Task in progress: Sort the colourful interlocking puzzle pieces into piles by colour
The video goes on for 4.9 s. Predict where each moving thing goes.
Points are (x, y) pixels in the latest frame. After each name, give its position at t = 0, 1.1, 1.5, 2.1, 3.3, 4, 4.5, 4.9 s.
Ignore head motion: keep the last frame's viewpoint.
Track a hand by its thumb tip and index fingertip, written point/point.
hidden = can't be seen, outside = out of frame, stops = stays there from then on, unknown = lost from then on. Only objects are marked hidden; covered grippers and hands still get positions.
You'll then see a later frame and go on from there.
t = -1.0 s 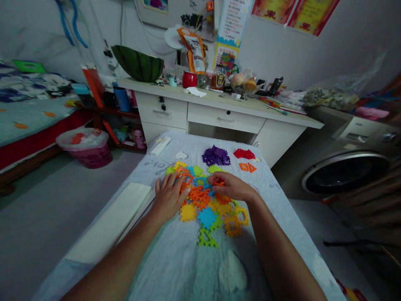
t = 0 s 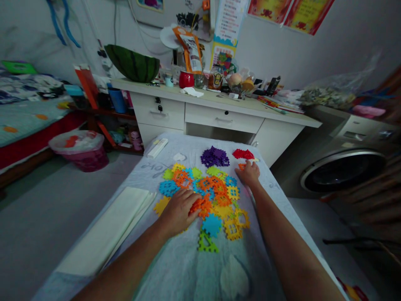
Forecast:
pile of mixed-colour puzzle pieces: (206, 197) (206, 197) (206, 197) (206, 197) (198, 204) (203, 204) (204, 202) (206, 202)
bunch of orange puzzle pieces: (242, 167) (241, 176) (243, 180) (249, 184) (201, 197) hidden hidden hidden
left hand: (198, 208)/(201, 202) (201, 212)/(198, 211) (185, 192)/(187, 192) (181, 191)/(181, 188) (184, 190)/(185, 184) (190, 198)/(195, 194) (192, 204)/(198, 197) (187, 187)/(186, 180)
right hand: (237, 169)/(247, 162) (239, 180)/(239, 173) (241, 184)/(242, 174) (247, 189)/(247, 180) (202, 183)/(200, 176) (221, 200)/(218, 190) (220, 190)/(220, 186) (230, 183)/(229, 176)

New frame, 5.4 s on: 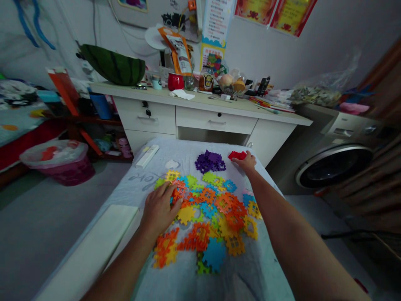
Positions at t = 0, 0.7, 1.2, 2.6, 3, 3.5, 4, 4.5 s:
bunch of red puzzle pieces: (237, 156) (235, 158) (242, 166) (246, 182) (238, 176) (238, 176) (222, 182) (201, 210)
right hand: (233, 158)/(247, 152) (231, 160)/(238, 155) (233, 159)/(240, 154) (214, 173)/(212, 172) (232, 180)/(241, 175) (234, 181)/(239, 172) (219, 185)/(220, 168) (247, 186)/(253, 175)

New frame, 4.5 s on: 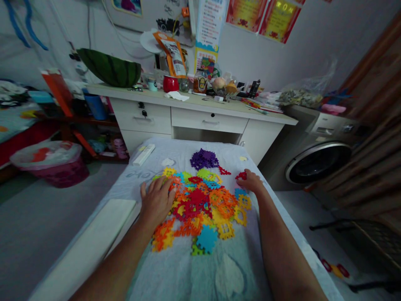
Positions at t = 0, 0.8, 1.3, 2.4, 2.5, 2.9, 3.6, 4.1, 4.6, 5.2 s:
bunch of red puzzle pieces: (195, 201) (202, 202) (199, 202) (195, 193) (195, 193) (198, 195) (197, 209) (193, 211) (202, 217) (202, 217)
left hand: (173, 188)/(174, 182) (196, 213)/(195, 208) (189, 205)/(189, 203) (177, 188)/(179, 185) (174, 185)/(176, 184) (171, 185)/(172, 181) (167, 185)/(170, 177) (167, 186)/(167, 180) (162, 185)/(165, 180) (169, 187)/(169, 182)
right hand: (238, 181)/(244, 171) (220, 178)/(222, 171) (220, 179)/(220, 174) (232, 191)/(226, 188) (232, 191)/(228, 190) (210, 192)/(199, 185) (218, 188)/(211, 183) (193, 208)/(192, 206) (209, 196)/(205, 199) (197, 154)/(210, 148)

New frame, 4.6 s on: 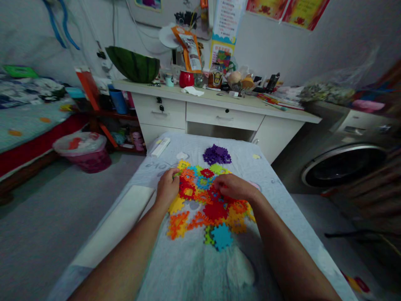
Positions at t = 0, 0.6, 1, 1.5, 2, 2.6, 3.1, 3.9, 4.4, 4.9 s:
bunch of purple puzzle pieces: (217, 156) (214, 156) (214, 156) (207, 184) (201, 191) (201, 191) (202, 186) (201, 187) stops
left hand: (177, 176)/(180, 171) (184, 179)/(183, 174) (184, 178)/(184, 174) (184, 175)/(184, 175) (186, 174)/(185, 176) (184, 175)/(184, 175) (184, 174)/(184, 175) (183, 174)/(184, 175) (184, 174)/(184, 175) (189, 176)/(187, 174)
right hand: (223, 190)/(218, 193) (210, 149)/(223, 144) (217, 158)/(220, 152) (207, 186)/(200, 171) (204, 153)/(217, 144) (203, 163)/(209, 151) (205, 177)/(202, 162) (210, 159)/(210, 152) (213, 164)/(212, 155) (208, 195)/(203, 181)

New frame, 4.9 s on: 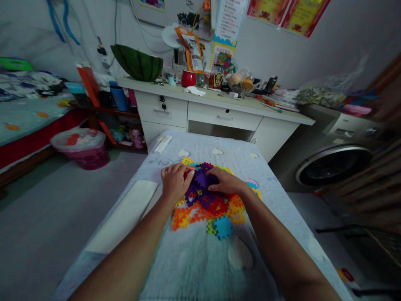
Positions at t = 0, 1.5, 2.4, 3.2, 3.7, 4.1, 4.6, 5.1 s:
bunch of purple puzzle pieces: (202, 184) (203, 189) (203, 189) (209, 186) stops
left hand: (192, 171)/(190, 170) (190, 169)/(185, 180) (189, 172)/(182, 173) (206, 191)/(199, 170) (206, 190)/(200, 170) (206, 190)/(192, 169) (207, 192)/(194, 169) (207, 192)/(201, 168)
right hand: (210, 189)/(205, 176) (248, 180)/(251, 175) (246, 183)/(252, 182) (232, 189)/(239, 174) (232, 190)/(239, 174) unknown

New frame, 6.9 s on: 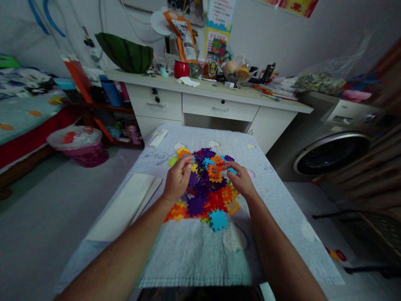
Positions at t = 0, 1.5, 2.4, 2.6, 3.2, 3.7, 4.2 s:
pile of mixed-colour puzzle pieces: (205, 186) (206, 186) (206, 183) (207, 184) (207, 174) (203, 170) (202, 172)
bunch of purple puzzle pieces: (200, 184) (199, 185) (201, 174) (201, 173) (201, 164) (197, 163) (195, 159)
left hand: (191, 165)/(194, 158) (200, 217)/(197, 183) (201, 213)/(201, 180) (202, 209)/(202, 179) (212, 188)/(207, 164) (196, 156)/(194, 153) (187, 162)/(186, 148)
right hand: (228, 173)/(223, 171) (217, 229)/(220, 181) (213, 209)/(215, 178) (211, 218)/(214, 179) (215, 182)/(212, 165) (220, 158)/(217, 161) (219, 151)/(218, 147)

